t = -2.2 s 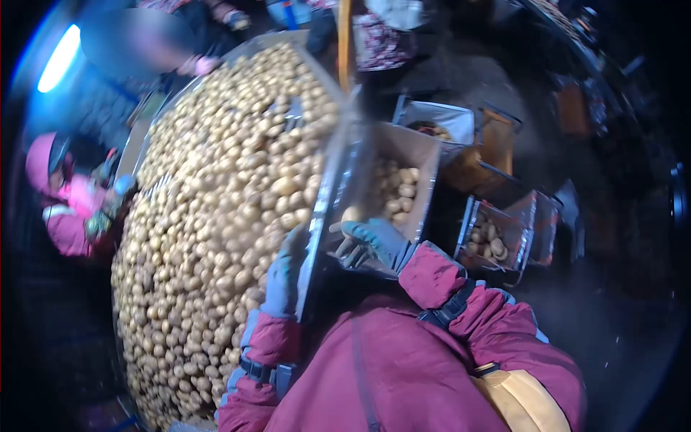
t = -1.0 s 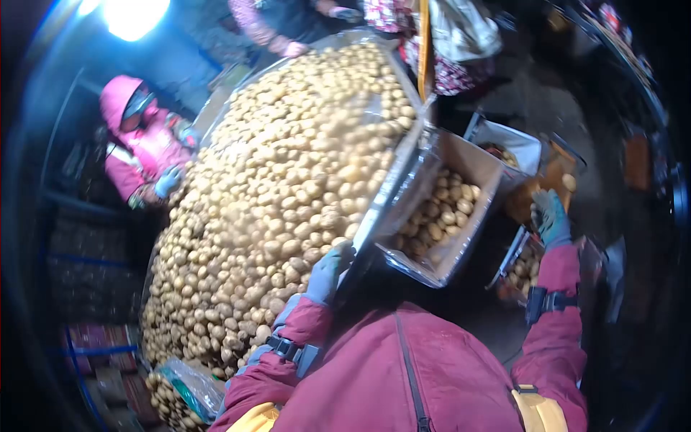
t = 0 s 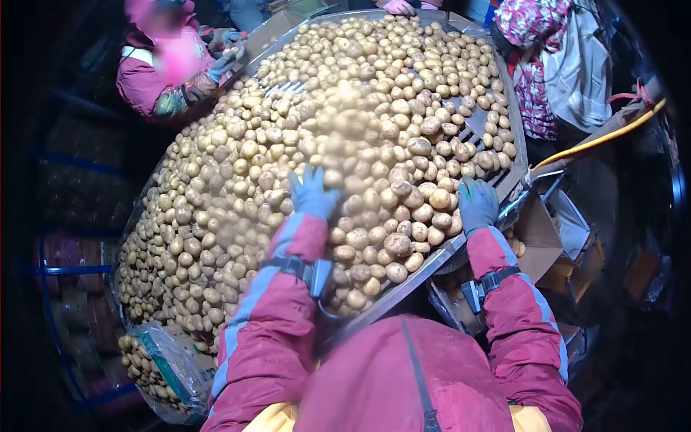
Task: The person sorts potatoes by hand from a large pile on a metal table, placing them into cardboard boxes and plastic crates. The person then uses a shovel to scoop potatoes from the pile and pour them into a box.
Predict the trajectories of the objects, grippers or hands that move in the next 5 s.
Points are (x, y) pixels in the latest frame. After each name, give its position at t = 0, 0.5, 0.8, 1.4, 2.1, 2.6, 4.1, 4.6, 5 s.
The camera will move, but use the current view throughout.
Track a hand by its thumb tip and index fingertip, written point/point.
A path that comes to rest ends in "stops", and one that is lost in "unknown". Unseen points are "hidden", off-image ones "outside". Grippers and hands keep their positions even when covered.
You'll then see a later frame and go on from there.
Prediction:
small blemished potato: hidden hidden hidden hidden (400, 289) (405, 283) hidden (522, 335) (559, 313)
pale oval potato: hidden hidden hidden hidden hidden hidden (467, 310) (526, 313) (600, 298)
left hand: (336, 192)/(319, 170) (408, 198)/(412, 181) (380, 191)/(378, 174) (289, 258)/(285, 240) (347, 266)/(346, 243) (262, 168)/(253, 157) (414, 302)/(432, 261) (404, 304)/(415, 273) (403, 301)/(415, 271)
right hand: (461, 190)/(467, 180) (461, 190)/(467, 179) (462, 191)/(467, 178) (460, 182)/(461, 174) (391, 272)/(379, 265) (403, 264)/(391, 266) (473, 319)/(461, 291) (538, 316)/(529, 307) (575, 301)/(565, 290)

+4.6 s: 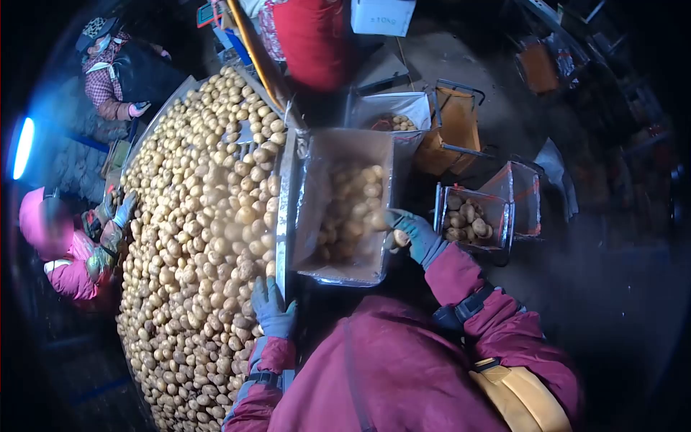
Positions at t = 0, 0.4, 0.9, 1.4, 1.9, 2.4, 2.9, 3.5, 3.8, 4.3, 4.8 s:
small blemished potato: (401, 238) (439, 181) (338, 214) (330, 252) (437, 252) (536, 217) hidden hidden hidden hidden hidden
pale oval potato: (380, 219) (464, 126) hidden hidden hidden hidden hidden hidden hidden hidden hidden
round yellow potato: hidden hidden hidden hidden hidden hidden hidden hidden hidden (162, 289) (199, 295)
left hand: (294, 303)/(270, 277) (292, 301)/(270, 277) (294, 300)/(269, 278) (292, 302)/(270, 278) (291, 303)/(270, 277) (290, 303)/(270, 276) (268, 301)/(241, 284) (205, 271)/(187, 263) (170, 274)/(157, 268) (149, 289)/(160, 276) (186, 292)/(184, 282)
right hand: (391, 211)/(382, 211) (438, 157)/(424, 159) (336, 191)/(320, 195) (321, 238)/(312, 241) (439, 236)/(426, 239) (534, 226)/(520, 227) (307, 208)/(299, 214) (259, 197)/(257, 184) (256, 195)/(254, 184) (211, 217)/(210, 216) (184, 281)/(191, 293)

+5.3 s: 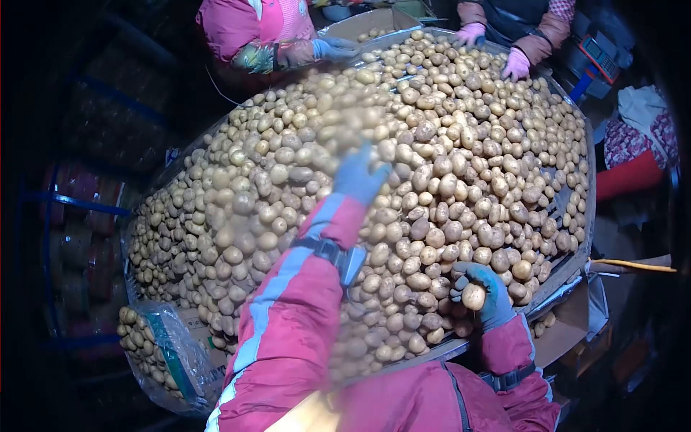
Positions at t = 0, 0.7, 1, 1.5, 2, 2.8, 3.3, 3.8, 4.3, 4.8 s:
round yellow potato: (473, 296) (469, 297) (469, 306) (462, 317) (462, 315) (475, 323) (538, 355) hidden hidden hidden
long pale potato: hidden hidden hidden hidden (353, 246) (373, 251) (457, 339) (505, 407) (519, 419) hidden
left hand: (393, 170)/(370, 145) (332, 152)/(319, 141) (347, 160)/(329, 163) (360, 217)/(352, 221) (335, 257)/(334, 243) (376, 231)/(390, 222) (468, 317)/(475, 318) (529, 395)/(528, 387) (521, 407)/(518, 396) (509, 392)/(509, 386)
right hand: (474, 272)/(459, 269) (470, 270)/(453, 271) (471, 278)/(454, 281) (461, 290)/(448, 290) (464, 290)/(448, 289) (487, 295)/(460, 291) (556, 335)/(553, 325) (518, 382)/(516, 367) (542, 411)/(533, 400) (549, 412)/(548, 407)

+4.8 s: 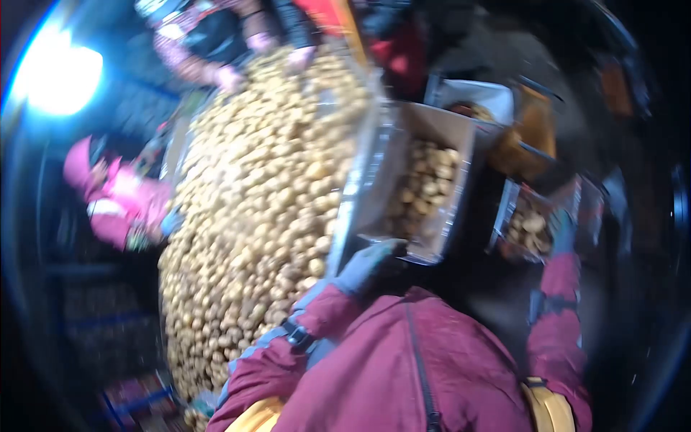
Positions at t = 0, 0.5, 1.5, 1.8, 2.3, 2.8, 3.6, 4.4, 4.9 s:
large oblong speckled potato: hidden hidden hidden hidden hidden hidden (220, 271) (282, 246) (288, 246)
left hand: (390, 249)/(402, 244) (245, 271)/(228, 265) (231, 292)/(214, 288) (226, 274)/(211, 266) (205, 281)/(195, 287) (204, 292)/(200, 291) (204, 267)/(217, 264) (209, 269)/(202, 270) (192, 296)/(184, 297)
right hand: (562, 209)/(557, 206) (373, 180)/(364, 188) (302, 203)/(307, 210) (294, 201)/(298, 208) (319, 185)/(323, 193) (292, 194)/(297, 202) (265, 211)/(270, 219) (271, 221)/(271, 246) (275, 225)/(276, 248)

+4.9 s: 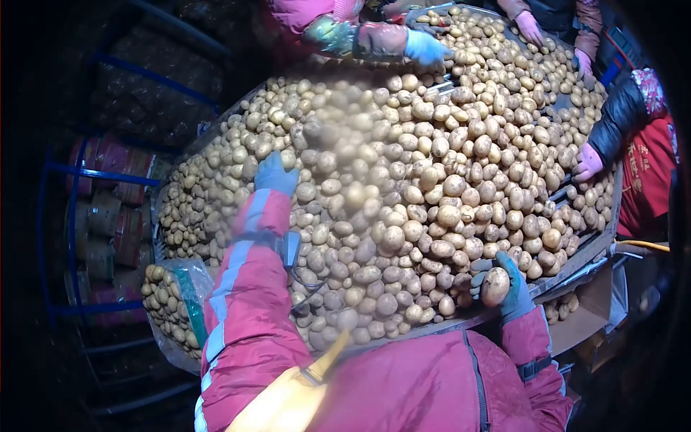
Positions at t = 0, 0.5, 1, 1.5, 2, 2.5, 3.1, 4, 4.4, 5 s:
large oblong speckled potato: (494, 286) (489, 285) (490, 291) (490, 288) (490, 288) (489, 291) (487, 301) (490, 323) (502, 325) (523, 362)
round pale potato: hidden hidden hidden hidden hidden hidden hidden (416, 254) (459, 271) hidden
left hand: (294, 167)/(279, 156) (322, 201)/(320, 193) (326, 212)/(324, 187) (333, 197)/(329, 201) (325, 174)/(345, 194) (336, 226)/(332, 221) (378, 209)/(364, 190) (414, 261)/(425, 233) (467, 285)/(476, 253) (490, 272)/(501, 251)
right hand: (503, 252)/(477, 267) (497, 252)/(472, 266) (496, 258)/(472, 273) (497, 256)/(473, 269) (497, 256)/(473, 270) (501, 259)/(473, 272) (500, 272)/(470, 282) (506, 292)/(478, 304) (529, 303)/(494, 303) (550, 354)/(521, 352)

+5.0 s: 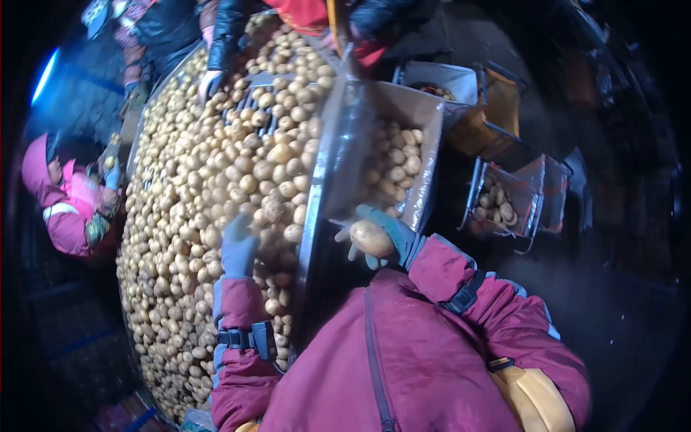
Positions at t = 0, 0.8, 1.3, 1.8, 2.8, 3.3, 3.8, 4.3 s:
large oblong speckled potato: (371, 238) (480, 221) (511, 213) hidden hidden hidden hidden hidden
left hand: (254, 234)/(247, 214) (321, 237)/(311, 207) (319, 230)/(316, 208) (321, 230)/(313, 206) (302, 302)/(296, 282) (315, 299)/(299, 280) (322, 288)/(305, 276) (305, 289)/(286, 283)
right hand: (364, 207)/(342, 239) (494, 208)/(483, 205) (527, 200)/(529, 196) (440, 241)/(431, 253) (408, 292)/(404, 300) (419, 291)/(415, 299) (429, 279)/(428, 282) (424, 267)/(422, 258)

